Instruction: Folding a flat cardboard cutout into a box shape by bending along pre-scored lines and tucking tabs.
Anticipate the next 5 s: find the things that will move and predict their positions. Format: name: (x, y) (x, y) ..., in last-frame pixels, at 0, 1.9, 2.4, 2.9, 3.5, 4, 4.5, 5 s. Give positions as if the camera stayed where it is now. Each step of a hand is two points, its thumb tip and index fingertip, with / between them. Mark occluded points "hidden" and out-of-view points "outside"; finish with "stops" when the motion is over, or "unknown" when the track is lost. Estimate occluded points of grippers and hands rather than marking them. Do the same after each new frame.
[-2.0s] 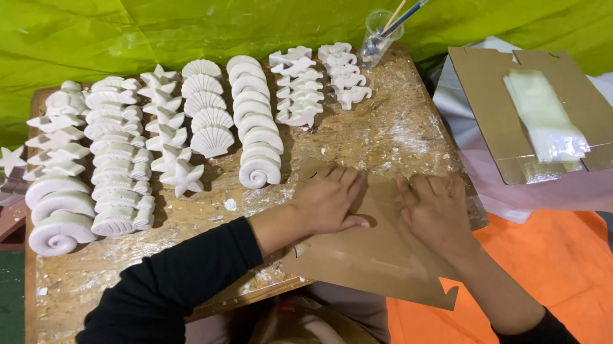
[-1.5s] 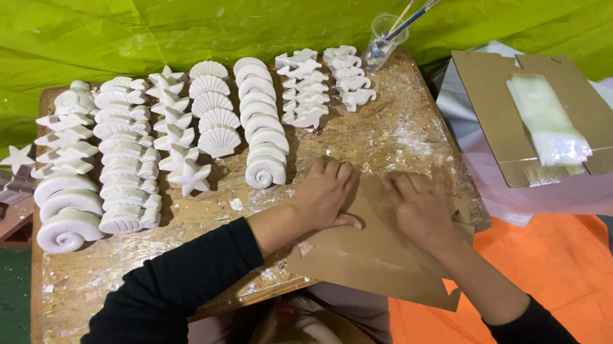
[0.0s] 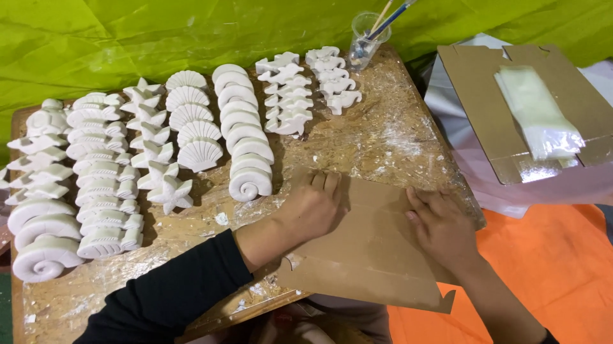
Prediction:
flat brown cardboard box cutout: (372, 239) (512, 160) (397, 232) (391, 242) (396, 244) (393, 242) stops
left hand: (341, 206)/(335, 179) (363, 263)/(350, 175) (329, 163)/(361, 138) (352, 169)/(365, 149) (346, 162)/(351, 158) (356, 182)/(360, 159) (385, 225)/(354, 169) (378, 231)/(343, 175)
right hand: (407, 212)/(408, 192) outside outside (410, 147)/(392, 124) (395, 144)/(397, 136) (391, 154)/(388, 152) (394, 167)/(380, 155) (387, 166)/(376, 153)

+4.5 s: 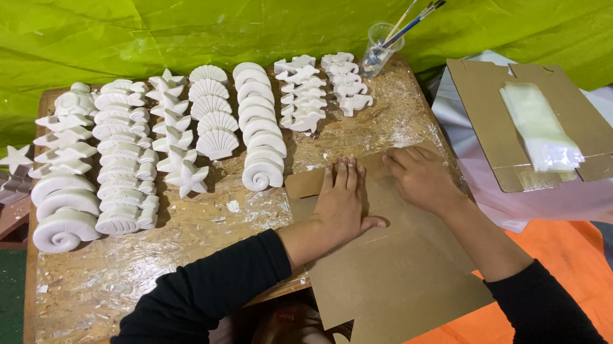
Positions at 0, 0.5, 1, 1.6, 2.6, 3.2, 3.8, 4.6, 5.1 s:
flat brown cardboard box cutout: (393, 244) (391, 241) (390, 242) (391, 241) (387, 242) (387, 243) (394, 243) (399, 224) (421, 230)
left hand: (387, 225)/(360, 171) (379, 231)/(348, 176) (370, 221)/(330, 182) (376, 226)/(343, 174) (360, 231)/(317, 185) (360, 233)/(316, 189) (347, 198)/(338, 162) (341, 163)/(340, 169) (350, 194)/(339, 161)
right hand: (397, 172)/(385, 160) (391, 171)/(381, 158) (405, 167)/(392, 155) (387, 176)/(360, 162) (389, 172)/(378, 157) (405, 174)/(383, 155) (442, 178)/(451, 140) (502, 231)/(500, 229) (469, 145)/(451, 134)

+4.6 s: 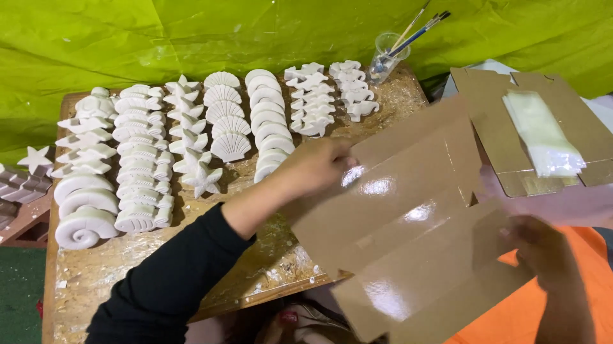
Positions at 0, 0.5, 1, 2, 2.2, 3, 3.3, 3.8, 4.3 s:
flat brown cardboard box cutout: (407, 225) (429, 230) (417, 233) (415, 237) (412, 236) (413, 239) stops
left hand: (353, 164)/(352, 170) (361, 194)/(349, 163) (338, 161)/(341, 143) (337, 163)/(342, 177) (335, 163)/(338, 175) (348, 168)/(342, 164) (362, 187)/(357, 164) (337, 166)/(341, 168) (333, 161)/(336, 154)
right hand: (507, 233)/(505, 231) (474, 150)/(457, 139) (389, 170)/(389, 153) (349, 164)/(354, 154) (355, 173)/(342, 161) (380, 173)/(366, 134) (384, 183)/(372, 150) (383, 184)/(368, 147) (381, 185)/(376, 151)

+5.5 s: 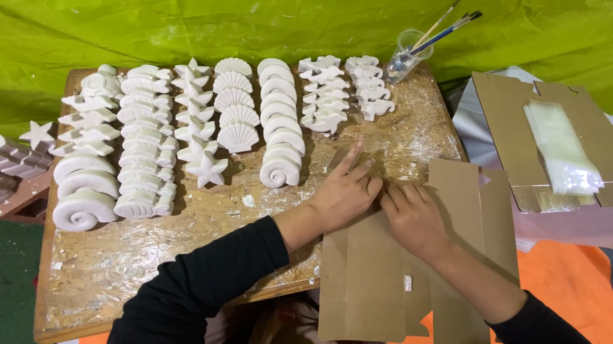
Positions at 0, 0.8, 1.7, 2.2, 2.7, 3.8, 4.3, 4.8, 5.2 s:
flat brown cardboard box cutout: (418, 250) (419, 251) (413, 248) (412, 245) (413, 245) (402, 238) (396, 236) stops
left hand: (367, 186)/(373, 181) (363, 203)/(369, 192) (387, 173)/(389, 177) (376, 199)/(385, 190) (369, 207)/(382, 191) (398, 159)/(417, 135) (399, 172)/(413, 166) (408, 189)/(415, 176) (410, 193)/(415, 181)
right hand: (385, 201)/(385, 198) (406, 203)/(393, 176) (410, 176)/(396, 156) (401, 177)/(400, 173) (422, 188)/(407, 184) (430, 151)/(430, 147) (430, 163)/(425, 163) (430, 178)/(424, 171) (430, 175)/(427, 169)

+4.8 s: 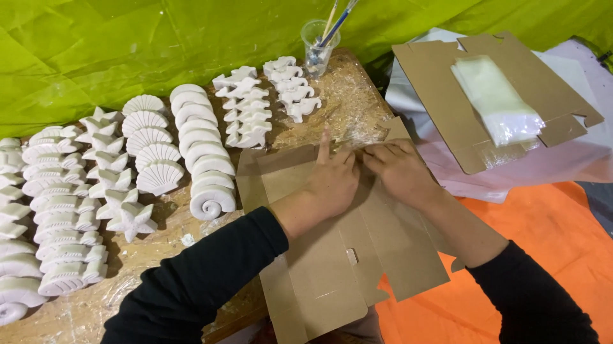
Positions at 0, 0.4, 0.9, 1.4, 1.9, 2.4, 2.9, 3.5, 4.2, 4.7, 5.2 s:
flat brown cardboard box cutout: (352, 232) (352, 230) (353, 227) (352, 229) (352, 228) (354, 228) (350, 231) (455, 207) (392, 211) (385, 212) (386, 217)
left hand: (347, 182)/(353, 166) (353, 185)/(358, 169) (346, 189)/(348, 176) (345, 192)/(347, 176) (346, 192)/(356, 175) (341, 189)/(355, 169) (345, 165)/(367, 137) (400, 185)/(424, 145) (302, 246)/(292, 235) (287, 192)/(280, 167) (286, 187)/(290, 175)
right hand: (371, 163)/(364, 157) (372, 160)/(368, 154) (386, 151)/(379, 144) (402, 145)/(392, 130) (408, 158)/(391, 143) (416, 161)/(400, 148) (452, 255)/(461, 232) (568, 204)/(575, 203) (290, 165)/(279, 147) (286, 172)/(284, 158) (300, 197)/(280, 186)

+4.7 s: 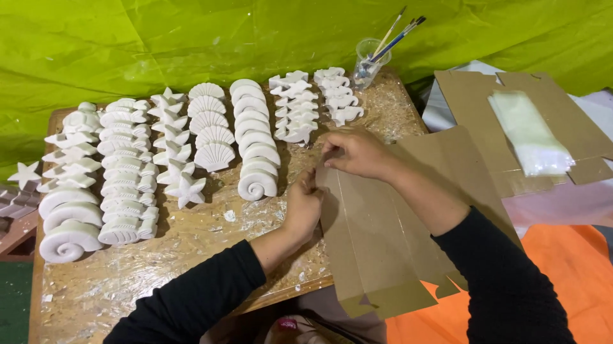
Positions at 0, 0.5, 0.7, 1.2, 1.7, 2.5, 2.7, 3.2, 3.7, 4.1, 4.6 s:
flat brown cardboard box cutout: (417, 218) (417, 223) (416, 221) (406, 232) (403, 232) (406, 233) (406, 233) (406, 229) (408, 237) (407, 239) (384, 239)
left hand: (324, 187)/(321, 164) (323, 183)/(328, 172) (326, 173)/(330, 171) (320, 174)/(326, 172) (331, 201)/(339, 186) (339, 209)/(347, 186) (341, 215)/(348, 185) (355, 224)/(348, 184) (354, 229)/(345, 185) (353, 227)/(348, 182) (344, 168)/(344, 174)
right hand: (327, 168)/(328, 155) (339, 192)/(322, 179) (344, 208)/(321, 191) (341, 202)/(331, 193) (355, 184)/(348, 150) (361, 204)/(350, 191) (376, 200)/(354, 185) (380, 207)/(360, 192) (391, 180)/(380, 159) (396, 182)/(388, 159) (389, 184)/(384, 156)

